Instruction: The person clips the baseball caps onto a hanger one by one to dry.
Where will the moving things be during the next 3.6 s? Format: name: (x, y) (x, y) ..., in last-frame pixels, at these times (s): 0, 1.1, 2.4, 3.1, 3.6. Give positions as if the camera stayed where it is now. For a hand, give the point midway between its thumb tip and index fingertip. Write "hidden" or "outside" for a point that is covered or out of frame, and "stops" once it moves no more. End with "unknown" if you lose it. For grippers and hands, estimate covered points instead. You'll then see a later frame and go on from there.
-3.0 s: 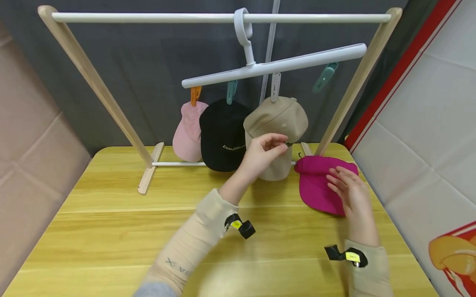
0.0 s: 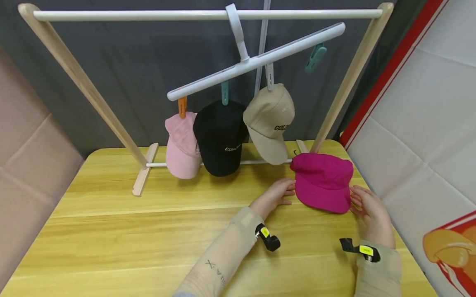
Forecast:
magenta baseball cap: (323, 181) (322, 183) (320, 180) (323, 173) (325, 168)
right hand: (354, 187) (348, 191) (348, 193) (353, 182) (354, 175)

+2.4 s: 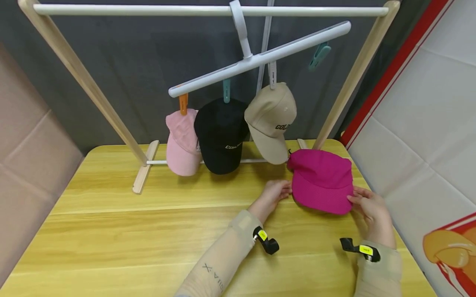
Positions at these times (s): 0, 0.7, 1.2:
magenta baseball cap: (321, 180) (325, 173) (326, 168)
left hand: (292, 184) (298, 179) (300, 175)
right hand: (349, 193) (354, 182) (356, 175)

